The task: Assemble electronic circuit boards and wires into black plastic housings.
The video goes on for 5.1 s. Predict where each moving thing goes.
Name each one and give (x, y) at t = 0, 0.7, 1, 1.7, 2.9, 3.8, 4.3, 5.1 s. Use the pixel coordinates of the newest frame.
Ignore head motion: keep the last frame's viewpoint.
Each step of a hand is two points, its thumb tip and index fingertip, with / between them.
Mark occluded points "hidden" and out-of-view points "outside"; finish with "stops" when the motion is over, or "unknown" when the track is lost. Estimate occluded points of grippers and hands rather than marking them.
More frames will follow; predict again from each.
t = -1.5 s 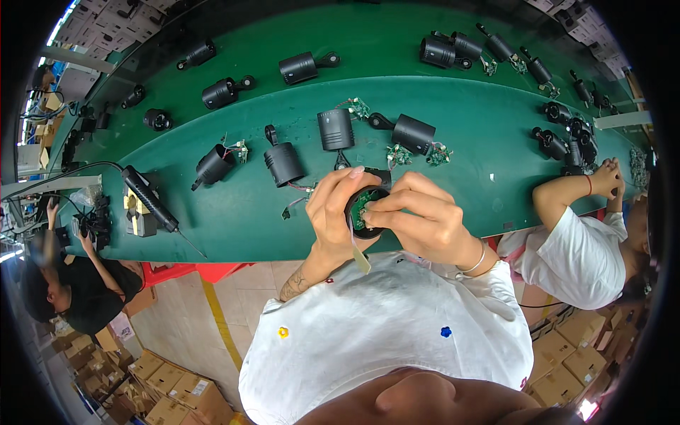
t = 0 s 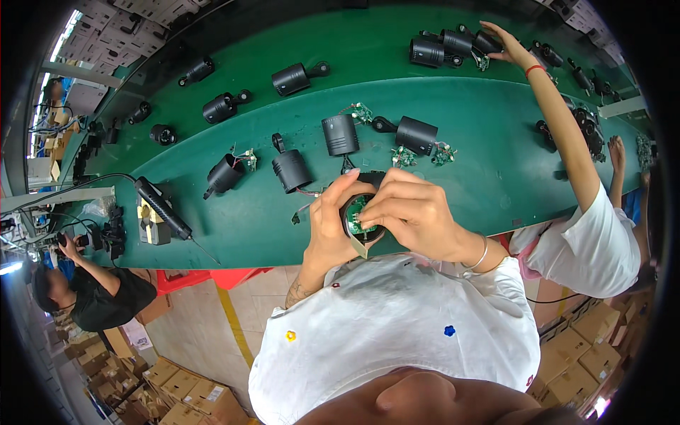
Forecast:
black housing with wired circuit board: (362, 216) (365, 220) (367, 220) (367, 219) (377, 217) (376, 195) (389, 218) (367, 215)
left hand: (384, 215)/(357, 173) (386, 214)/(358, 176) (388, 215)/(355, 184) (379, 204)/(329, 194) (389, 214)/(347, 162) (390, 209)/(352, 153) (403, 239)/(398, 198) (383, 207)/(355, 193)
right hand: (377, 217)/(364, 217) (378, 221)/(367, 221) (374, 229)/(364, 230) (362, 230)/(350, 194) (373, 235)/(354, 199) (374, 207)/(372, 187) (376, 215)/(377, 200) (368, 223)/(367, 215)

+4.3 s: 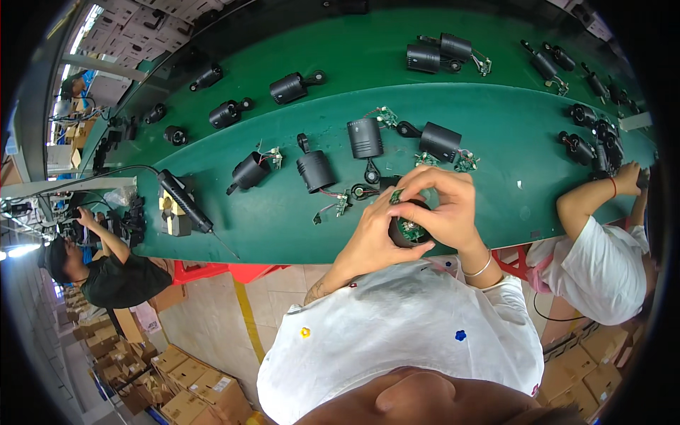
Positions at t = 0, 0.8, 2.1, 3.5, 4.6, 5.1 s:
black housing with wired circuit board: (409, 223) (388, 219) (377, 212) hidden (487, 67) (487, 67)
black housing with wired circuit board: (455, 47) (455, 47) (455, 47) (455, 47) (448, 186) (418, 255)
left hand: (422, 244)/(419, 204) (404, 212)/(378, 196) (386, 203)/(365, 191) (532, 285)/(557, 243) (446, 226)/(461, 163) (420, 284)/(439, 231)
right hand: (397, 219)/(399, 205) (388, 227)/(388, 219) (372, 236)/(357, 183) (476, 72)/(476, 60) (495, 100)/(502, 113) (426, 179)/(474, 190)

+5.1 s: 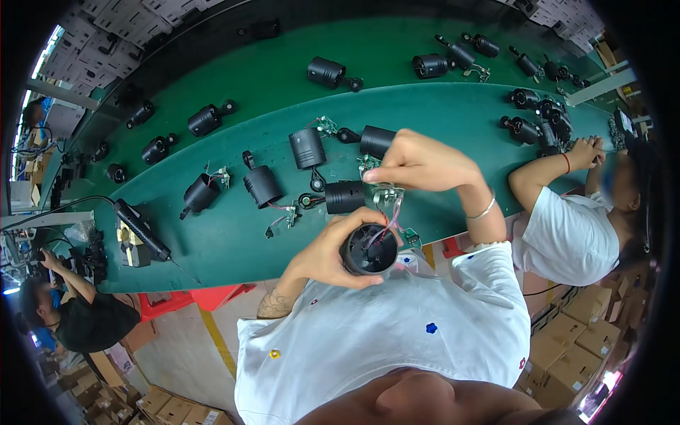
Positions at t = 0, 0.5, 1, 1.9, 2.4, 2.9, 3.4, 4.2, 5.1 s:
black housing with wired circuit board: (370, 249) (344, 233) (359, 224) (340, 214) (341, 218) (338, 218) (343, 210) (341, 220) (333, 214)
left hand: (379, 279)/(388, 225) (340, 262)/(356, 197) (378, 239)/(356, 180) (371, 225)/(355, 187) (371, 220)/(355, 193) (364, 219)/(352, 193) (360, 219)/(349, 185) (362, 228)/(349, 188) (359, 220)/(279, 158)
right hand: (368, 177)/(416, 181) (358, 186)/(349, 182) (377, 183)/(380, 174) (369, 210)/(364, 208) (362, 221)/(354, 224) (357, 222)/(354, 223) (360, 215)/(351, 217) (354, 225)/(351, 225) (337, 229)/(316, 197)

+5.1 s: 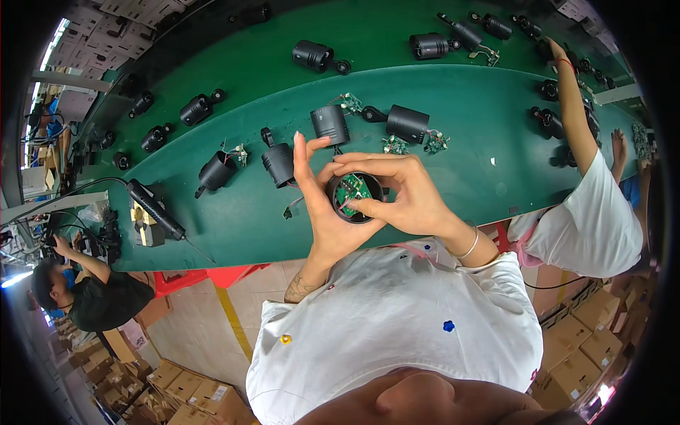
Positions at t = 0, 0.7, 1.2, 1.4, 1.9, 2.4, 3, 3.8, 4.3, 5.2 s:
black housing with wired circuit board: (357, 197) (365, 195) (363, 182) (362, 183) (363, 196) (362, 203) (363, 202) (359, 195) (360, 194) (362, 200)
left hand: (383, 203)/(300, 135) (388, 204)/(328, 128) (385, 197)/(337, 135) (382, 193)/(349, 145) (384, 193)/(357, 175) (383, 198)/(356, 182) (383, 196)/(358, 183) (371, 188)/(363, 171) (370, 188)/(359, 170) (369, 205)/(371, 174)
right hand: (359, 212)/(338, 177) (365, 199)/(358, 168) (370, 195)/(370, 180) (369, 192)/(372, 180) (358, 207)/(361, 202) (356, 214)/(357, 208) (354, 219)/(356, 211) (355, 211)/(351, 146) (356, 209)/(348, 151) (354, 196)/(350, 150)

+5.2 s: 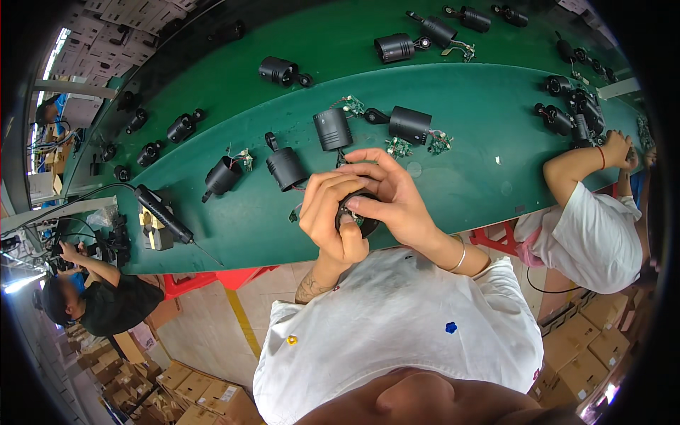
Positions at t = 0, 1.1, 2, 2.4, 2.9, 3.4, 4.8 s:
black housing with wired circuit board: (357, 211) (359, 201) (364, 201) (378, 145) (394, 135) (396, 136) (479, 32)
black housing with wired circuit board: (438, 31) (438, 31) (438, 31) (438, 31) (438, 31) (438, 31) (409, 32)
left hand: (364, 218)/(366, 185) (356, 208)/(368, 175) (374, 195)/(374, 176) (367, 207)/(354, 174) (386, 191)/(367, 150) (363, 209)/(376, 144) (241, 417)/(201, 402)
right hand: (350, 207)/(347, 159) (355, 193)/(346, 167) (357, 198)/(350, 164) (378, 156)/(384, 120) (380, 162)/(398, 135) (381, 151)/(382, 144) (446, 61)/(445, 54)

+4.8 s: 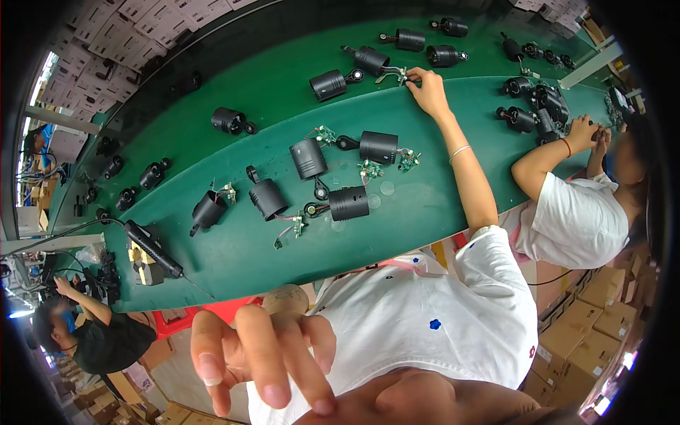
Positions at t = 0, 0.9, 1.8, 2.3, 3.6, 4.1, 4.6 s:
black housing with wired circuit board: (371, 61) (378, 201) (349, 234) (353, 215) (334, 215) (334, 217) (328, 220)
left hand: (244, 413)/(206, 368) (382, 237)/(398, 160) (384, 274)/(346, 181) (385, 239)/(348, 177) (349, 205)/(331, 176) (348, 207)/(333, 184) (354, 212)/(331, 187)
right hand: (408, 84)/(406, 77) (409, 123)/(415, 122) (351, 190)/(345, 197) (381, 181)/(383, 174) (357, 218)/(342, 219) (355, 218)/(341, 223) (342, 223)/(332, 219)

